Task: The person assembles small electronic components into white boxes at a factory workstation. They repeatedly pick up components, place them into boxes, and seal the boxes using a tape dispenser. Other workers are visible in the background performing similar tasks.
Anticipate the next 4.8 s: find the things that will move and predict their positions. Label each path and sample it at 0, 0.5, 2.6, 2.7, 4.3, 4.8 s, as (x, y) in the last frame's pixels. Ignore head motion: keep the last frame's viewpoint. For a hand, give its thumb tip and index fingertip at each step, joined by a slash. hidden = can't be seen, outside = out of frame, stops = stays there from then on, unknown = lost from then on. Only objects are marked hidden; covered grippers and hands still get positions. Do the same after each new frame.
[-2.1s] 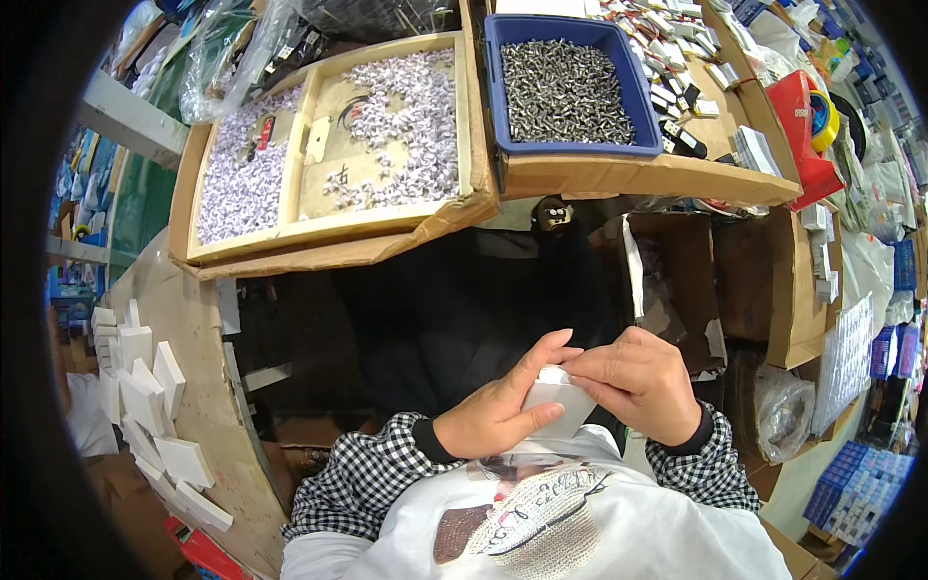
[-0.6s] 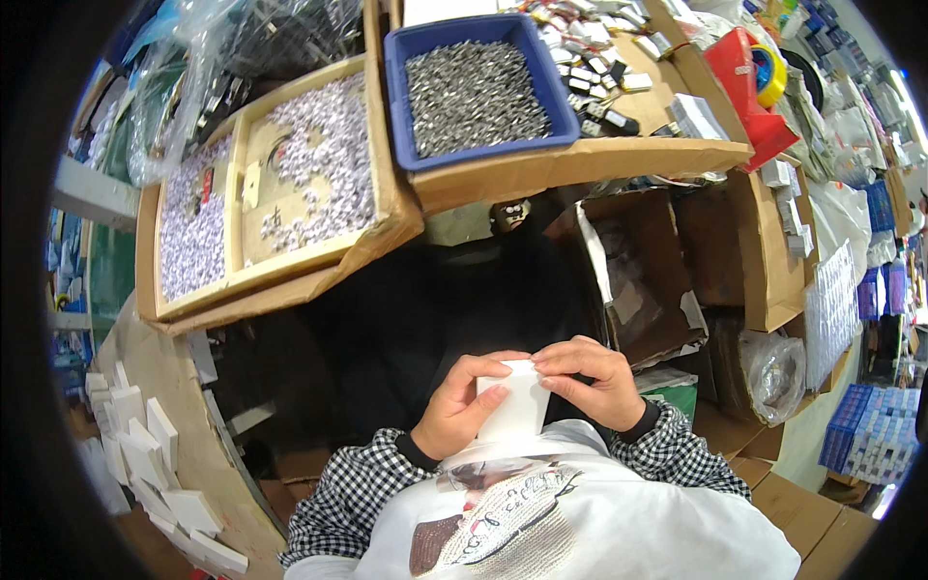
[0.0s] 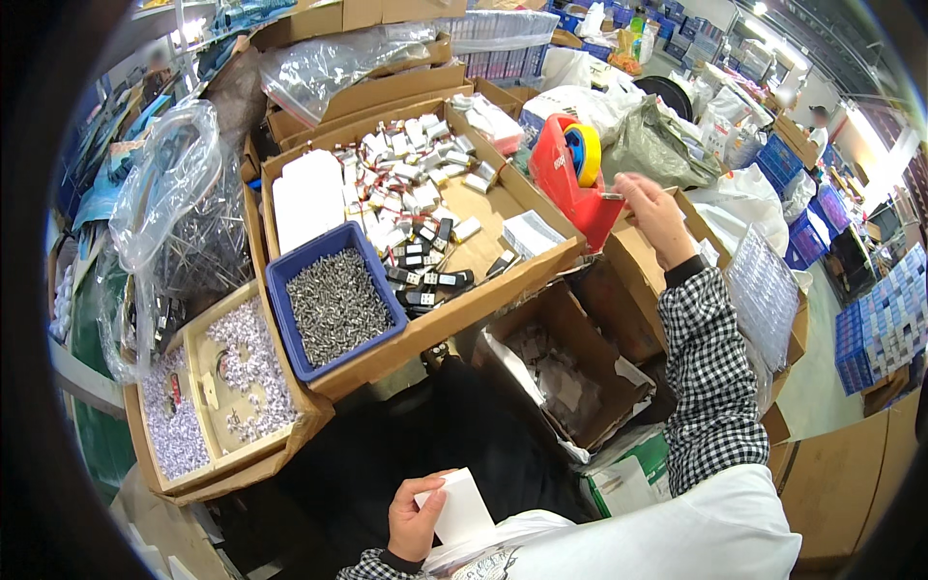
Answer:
piece of clear tape: (606, 188) (612, 169) (448, 492) (446, 493) hidden hidden
right hand: (621, 183)/(611, 188) (629, 171)/(613, 177) (455, 496)/(455, 474) (454, 501)/(455, 476) (372, 464)/(358, 453) (334, 205)/(363, 207)

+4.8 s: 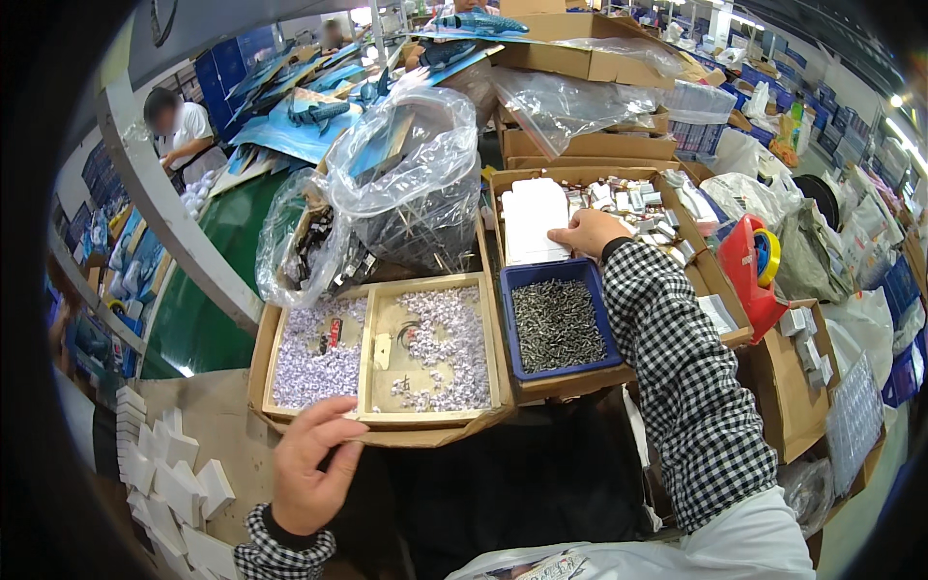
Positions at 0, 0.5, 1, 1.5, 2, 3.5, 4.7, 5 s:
white cardboard box: (535, 220) (550, 223) (552, 480) (565, 479) (563, 481) (561, 515) (564, 481) (550, 515)
left hand: (357, 442)/(357, 429) (451, 410)/(460, 366) (566, 549)/(568, 438) (560, 515)/(531, 454) (549, 488)/(529, 452) (546, 511)/(546, 498) (580, 503)/(540, 447) (544, 509)/(541, 473)
right hand: (553, 235)/(574, 244) (609, 234)/(606, 251) (579, 469)/(565, 454) (588, 481)/(578, 451) (590, 479)/(581, 450) (592, 502)/(585, 495) (574, 482)/(566, 447) (572, 504)/(569, 477)

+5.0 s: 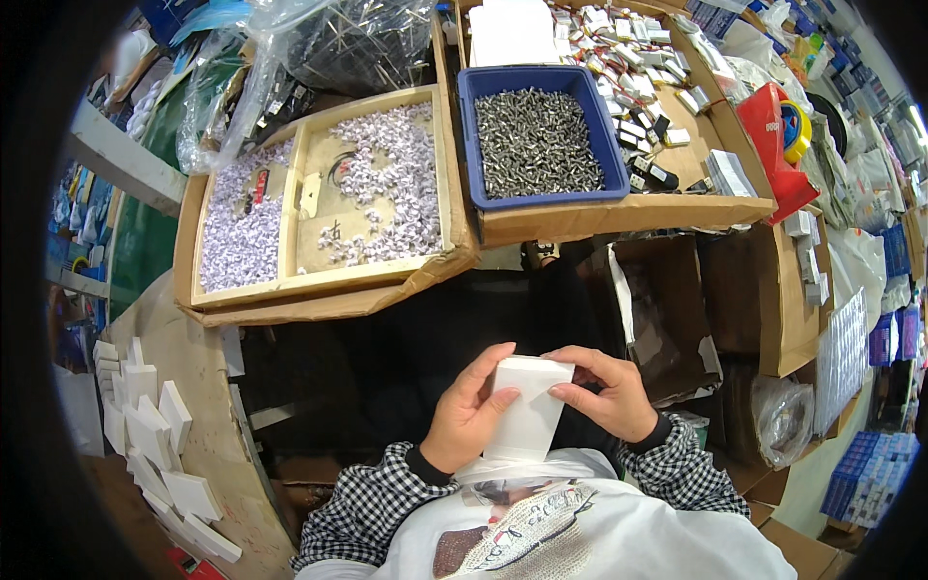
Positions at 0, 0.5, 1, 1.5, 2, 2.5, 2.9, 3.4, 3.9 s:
white cardboard box: (525, 407) (526, 411) (526, 401) (523, 400) (521, 402) (523, 405) (525, 402) (529, 401) (513, 381)
piece of clear tape: hidden hidden hidden (798, 167) (808, 178) (802, 190) (803, 189) (790, 200) (562, 361)
left hand: (518, 397)/(514, 348) (519, 402)/(518, 367) (513, 382)/(512, 352) (510, 378)/(505, 351) (510, 380)/(506, 354) (515, 394)/(507, 356) (516, 388)/(508, 351) (520, 388)/(512, 350) (507, 381)/(500, 348)
right hand: (552, 392)/(549, 355) (559, 395)/(557, 370) (683, 282)/(689, 269) (810, 168)/(798, 175) (821, 185)/(808, 193) (813, 204)/(801, 202) (818, 203)/(807, 199) (800, 207)/(789, 205) (576, 359)/(563, 363)

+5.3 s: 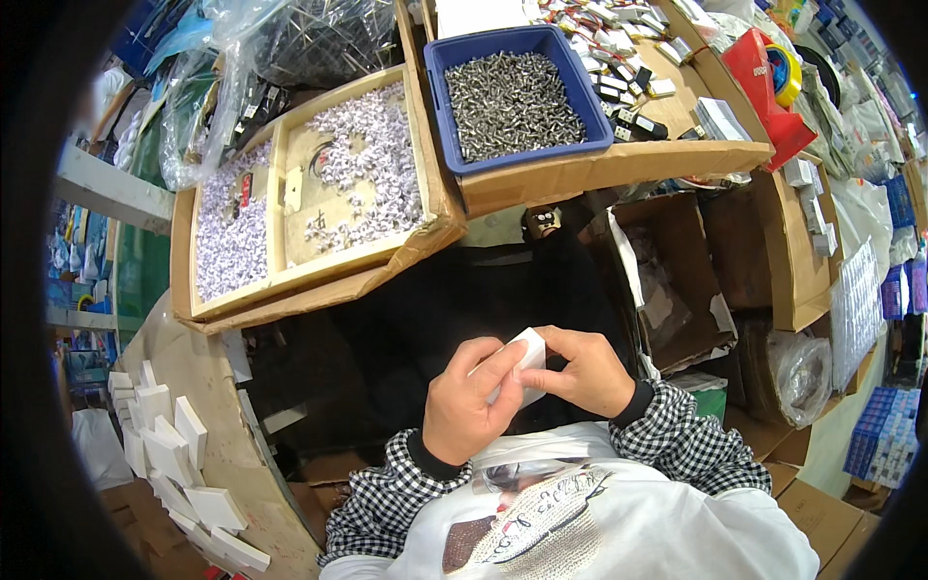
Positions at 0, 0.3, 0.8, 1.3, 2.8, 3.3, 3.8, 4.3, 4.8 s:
white cardboard box: (519, 368) (514, 376) (563, 353) (558, 341) (548, 342) (546, 337) (538, 338) (537, 330) (532, 345)
folded paper leaflet: hidden hidden hidden (736, 113) (668, 118) (671, 70) (557, 301) hidden hidden
left hand: (513, 377)/(520, 345) (510, 351)/(512, 327) (533, 355)/(510, 286) (553, 379)/(558, 342) (546, 377)/(544, 358) (544, 373)/(544, 348) (541, 376)/(538, 344) (536, 372)/(529, 338) (532, 392)/(536, 341)
right hand: (516, 378)/(521, 340) (510, 379)/(515, 342) (556, 309)/(542, 305) (708, 207)/(692, 213) (663, 112)/(657, 93) (694, 73)/(689, 54) (581, 307)/(576, 281) (634, 242)/(628, 214) (669, 164)/(664, 153)

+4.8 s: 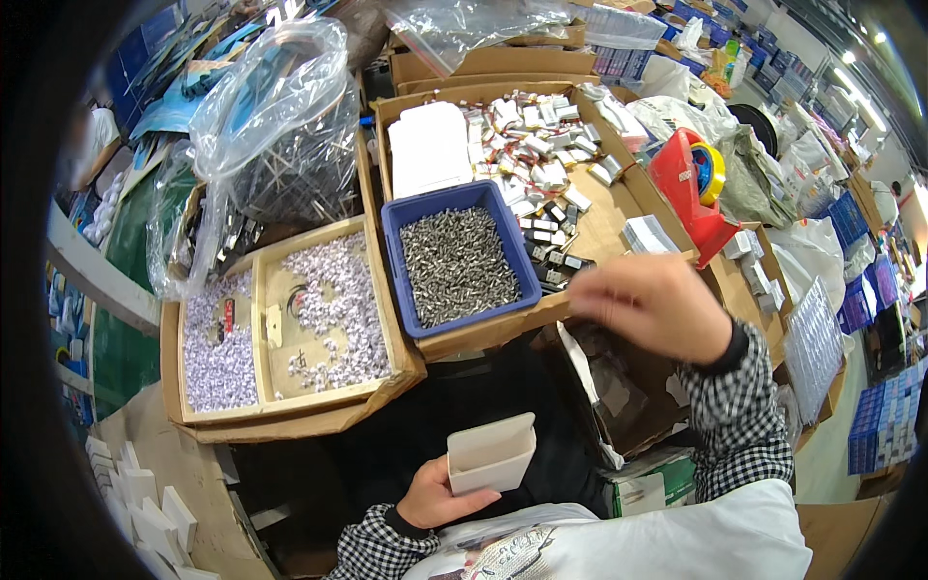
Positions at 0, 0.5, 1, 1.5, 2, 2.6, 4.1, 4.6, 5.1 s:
white cardboard box: (490, 457) (490, 447) (493, 446) (498, 437) (465, 442) (466, 444) (453, 442) (435, 439) (443, 434)
small thin screwdriver: hidden hidden hidden (575, 253) (580, 233) hidden hidden hidden hidden
pinch of small white plastic parts: hidden hidden hidden hidden hidden hidden (323, 306) (303, 306) (236, 313)
left hand: (495, 494)/(493, 453) (491, 482)/(489, 445) (494, 479)/(495, 445) (496, 468)/(494, 432) (469, 480)/(461, 442) (482, 479)/(471, 438) (458, 477)/(449, 439) (441, 475)/(432, 434) (447, 470)/(439, 432)
right hand: (588, 310)/(585, 299) (581, 241)/(577, 225) (583, 249)/(581, 240) (597, 256)/(592, 247) (618, 213)/(620, 210) (476, 451)/(445, 445) (331, 304)/(328, 302) (311, 311)/(312, 303) (241, 311)/(243, 305)

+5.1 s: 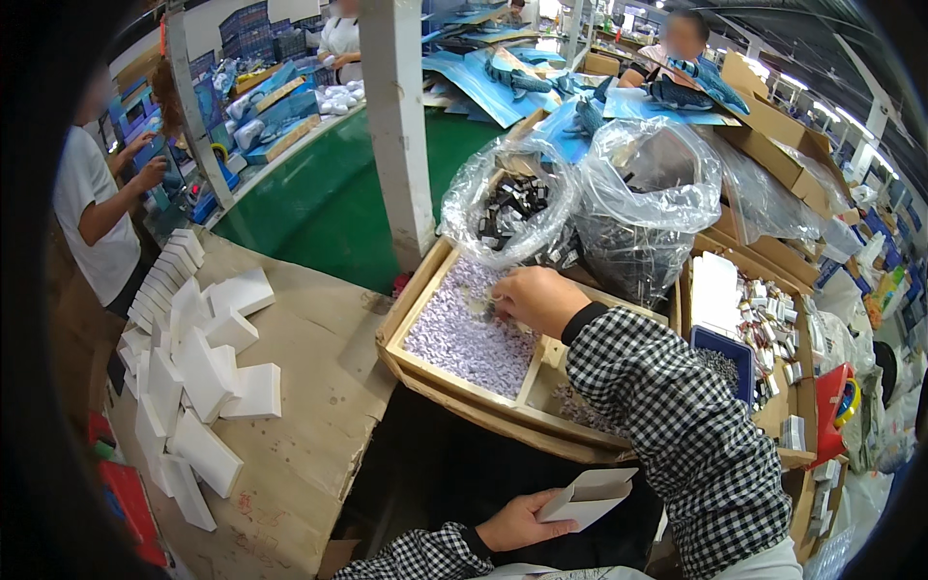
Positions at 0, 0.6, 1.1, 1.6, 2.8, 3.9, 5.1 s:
white cardboard box: (587, 499) (579, 485) (581, 484) (587, 491) (610, 483) (615, 493) (607, 549)
pinch of small white plastic parts: (494, 302) (591, 437) (624, 466) hidden hidden hidden hidden
pinch of metal screws: hidden hidden hidden hidden (695, 394) (672, 474) hidden
left hand: (575, 526)/(579, 495) (575, 514)/(578, 480) (578, 515)/(575, 486) (588, 521)/(586, 491) (601, 509)/(601, 478) (606, 523)/(608, 492) (606, 534)/(606, 533)
right hand: (503, 305)/(505, 300) (599, 446)/(597, 431) (628, 476)/(630, 463) (636, 485)/(634, 473) (699, 402)/(701, 392) (671, 487)/(675, 467) (641, 538)/(636, 530)

